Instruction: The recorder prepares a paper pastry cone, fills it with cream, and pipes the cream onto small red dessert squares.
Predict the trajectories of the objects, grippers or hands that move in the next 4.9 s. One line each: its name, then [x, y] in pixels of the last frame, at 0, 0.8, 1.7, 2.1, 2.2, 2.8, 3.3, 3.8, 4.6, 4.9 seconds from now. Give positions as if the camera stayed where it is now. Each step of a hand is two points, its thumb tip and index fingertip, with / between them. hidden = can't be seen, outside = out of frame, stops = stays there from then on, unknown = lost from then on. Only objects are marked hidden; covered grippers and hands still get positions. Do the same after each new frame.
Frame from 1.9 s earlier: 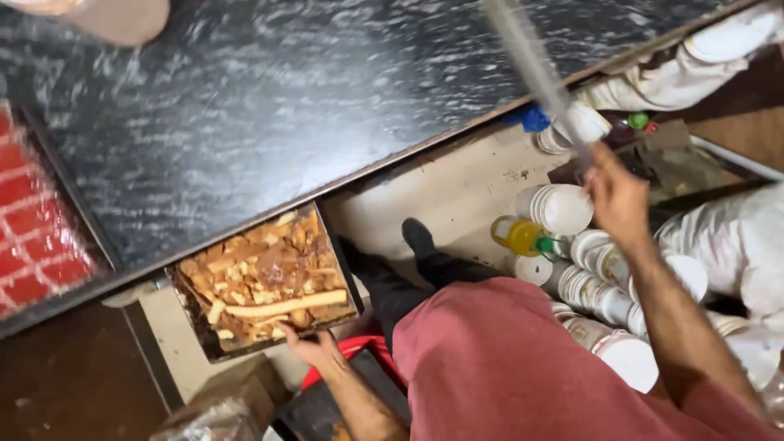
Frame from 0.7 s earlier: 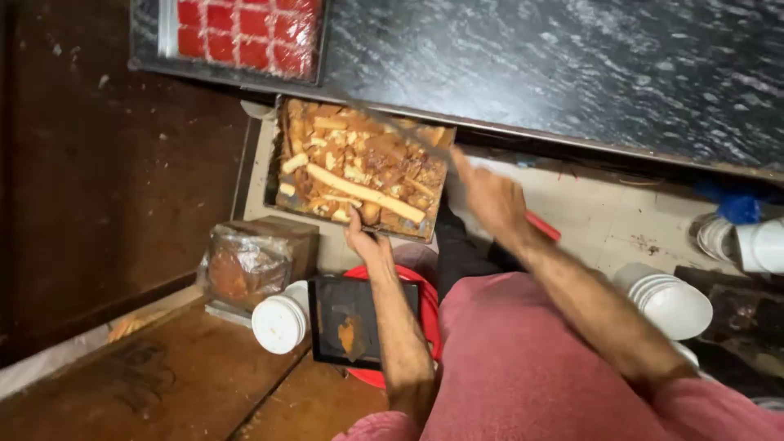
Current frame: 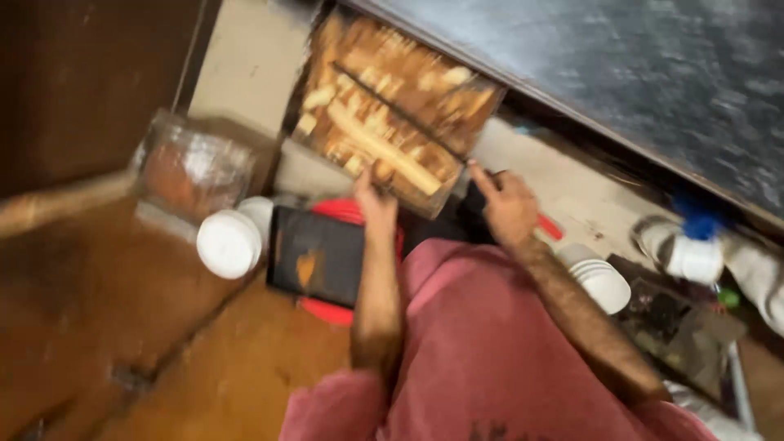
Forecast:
long knife with red handle: [441, 147] [527, 150] outside outside stops
orange and blue rag: hidden hidden outside outside outside [636, 95] [669, 98] [765, 79] outside [778, 129]
palette knife with blue handle: hidden hidden outside outside outside outside outside [741, 224] outside [763, 241]
left hand: [364, 168]/[370, 159] [270, 58]/[265, 56] outside unknown
right hand: [497, 194]/[481, 162] [526, 228]/[537, 204] outside outside outside [782, 156]/outside [754, 232]/[757, 224] [691, 288]/[719, 270] [773, 288]/[774, 284] outside/[780, 318]

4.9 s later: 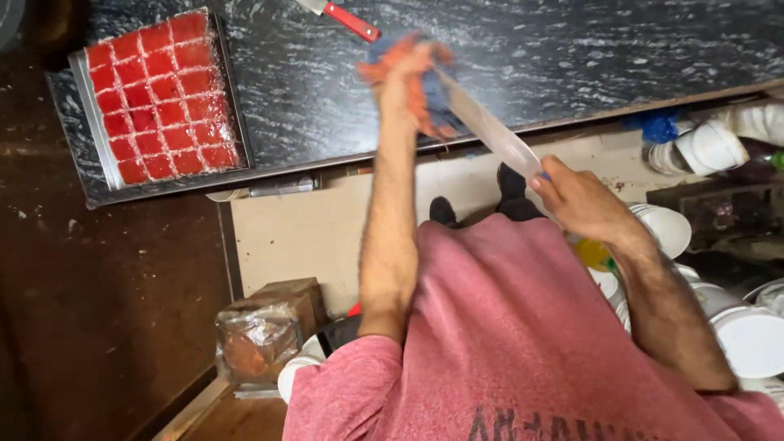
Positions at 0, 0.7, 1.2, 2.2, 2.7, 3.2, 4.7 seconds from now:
orange and blue rag: [410, 80] [357, 142] [420, 158] [659, 114] outside [474, 94] [398, 62]
palette knife with blue handle: [500, 137] [357, 35] stops
left hand: [419, 58]/[416, 34] [345, 116]/[334, 91] [430, 177]/[383, 129] outside outside outside [415, 83]/[368, 45]
right hand: [540, 182]/[552, 183] [368, 138]/[354, 116] [424, 148]/[396, 138] [642, 110]/[669, 87] [613, 19]/outside [423, 73]/[422, 49] outside

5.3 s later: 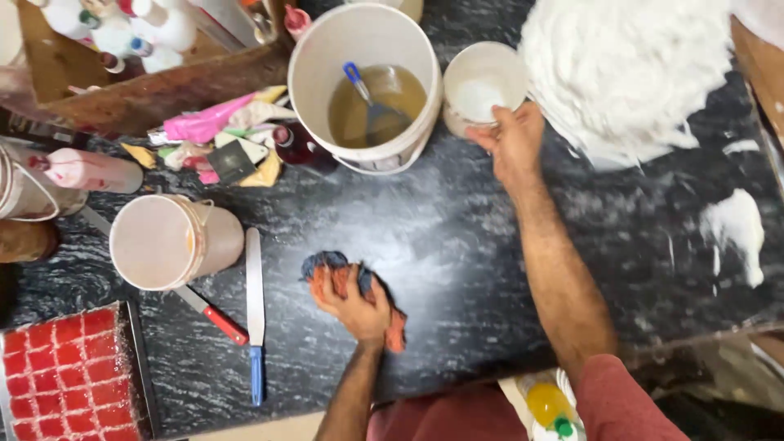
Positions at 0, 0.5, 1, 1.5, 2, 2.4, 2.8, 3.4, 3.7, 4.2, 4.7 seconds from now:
orange and blue rag: [349, 288] [363, 293] [343, 314] [406, 325] [367, 359] [369, 303] [363, 327] [354, 319] [358, 312] stops
palette knife with blue handle: [255, 312] [255, 312] [255, 312] [298, 305] [409, 290] [443, 390] [676, 164] [640, 224] [620, 308] [643, 272] [593, 293]
small white plastic tub: [485, 88] outside hidden hidden hidden hidden hidden hidden hidden hidden hidden
left hand: [372, 275]/[354, 263] [385, 284]/[365, 272] [372, 311]/[353, 293] [434, 360]/[411, 336] [362, 363]/[377, 350] [371, 315]/[364, 307] [389, 353]/[335, 323] [381, 329]/[334, 328] [372, 318]/[346, 304] [353, 318]/[343, 308] [349, 303]/[342, 313]
right hand: [493, 103]/[506, 106] outside unknown

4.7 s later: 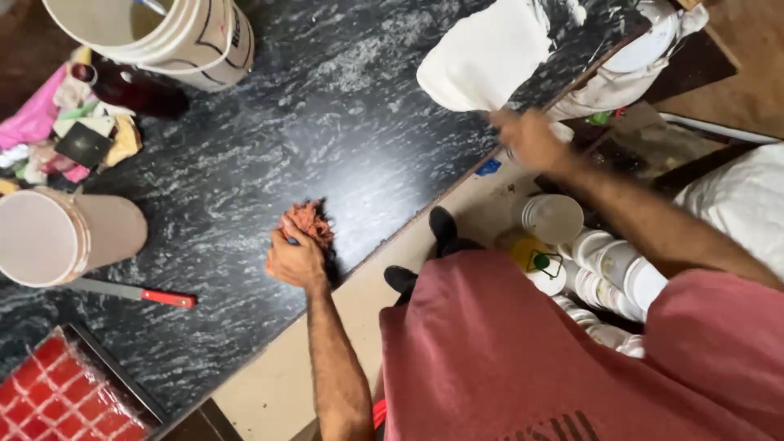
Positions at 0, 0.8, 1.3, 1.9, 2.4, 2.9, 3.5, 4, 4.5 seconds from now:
orange and blue rag: [306, 229] [294, 225] [305, 228] [310, 230] [297, 247] [291, 251] [282, 251] [294, 261] [395, 290]
palette knife with blue handle: [490, 104] [532, 126] [486, 30] [483, 125] [496, 120] [513, 75] [511, 122] [493, 89] [422, 221]
left hand: [287, 222]/[287, 235] [278, 208]/[280, 225] [286, 209]/[283, 221] [295, 207]/[289, 220] [288, 231]/[283, 234] [293, 239]/[288, 244] [287, 242]/[280, 241] [291, 246]/[278, 245] [383, 267]/[374, 253]
right hand: [514, 126]/[504, 114] [543, 115]/[530, 114] [498, 16]/outside [516, 127]/[509, 119] [528, 129]/[513, 103] [516, 125]/[517, 108] [498, 160]/[486, 137] [509, 133]/[499, 101] [370, 253]/[355, 246]

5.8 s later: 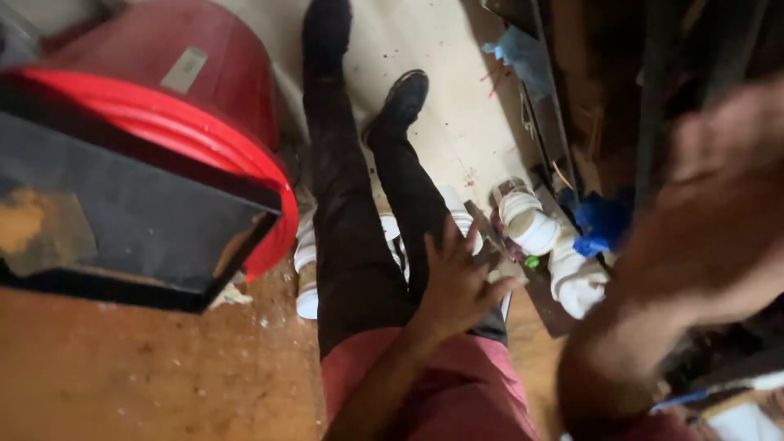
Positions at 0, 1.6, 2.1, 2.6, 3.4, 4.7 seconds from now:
white paper sheet: hidden hidden [457, 368] [440, 355] outside [767, 386]
left hand: [522, 285]/[506, 229] [674, 382]/[682, 337] [649, 388]/[658, 356] [654, 401]/[659, 360] outside/[716, 422] outside
right hand: [653, 171]/[644, 128] [544, 403]/[543, 408] [449, 359]/[457, 380] [433, 349]/[436, 361] outside [752, 413]/[757, 407]

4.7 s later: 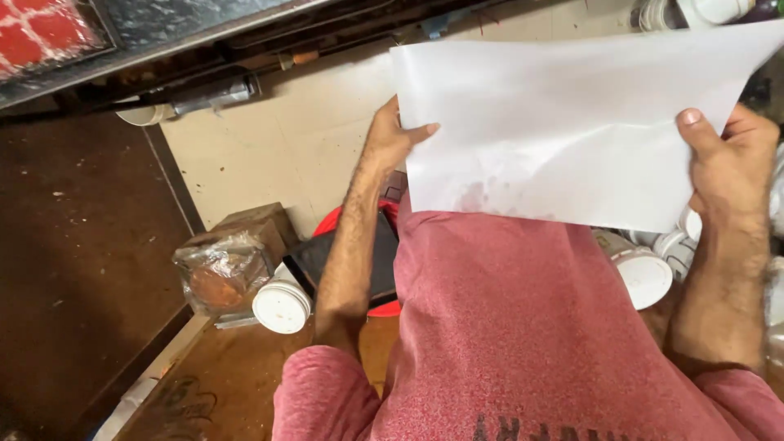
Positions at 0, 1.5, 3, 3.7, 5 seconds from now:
white paper sheet: [570, 129] [504, 154] [487, 176] [490, 145] [601, 110]
left hand: [434, 126]/[423, 93] [413, 126]/[405, 104] [510, 124]/[516, 132] [394, 140]/[391, 128] [627, 128]/[618, 114]
right hand: [680, 117]/[677, 110] [519, 116]/[519, 113] [528, 132]/[536, 133] [594, 119]/[593, 110] [692, 90]/[726, 55]

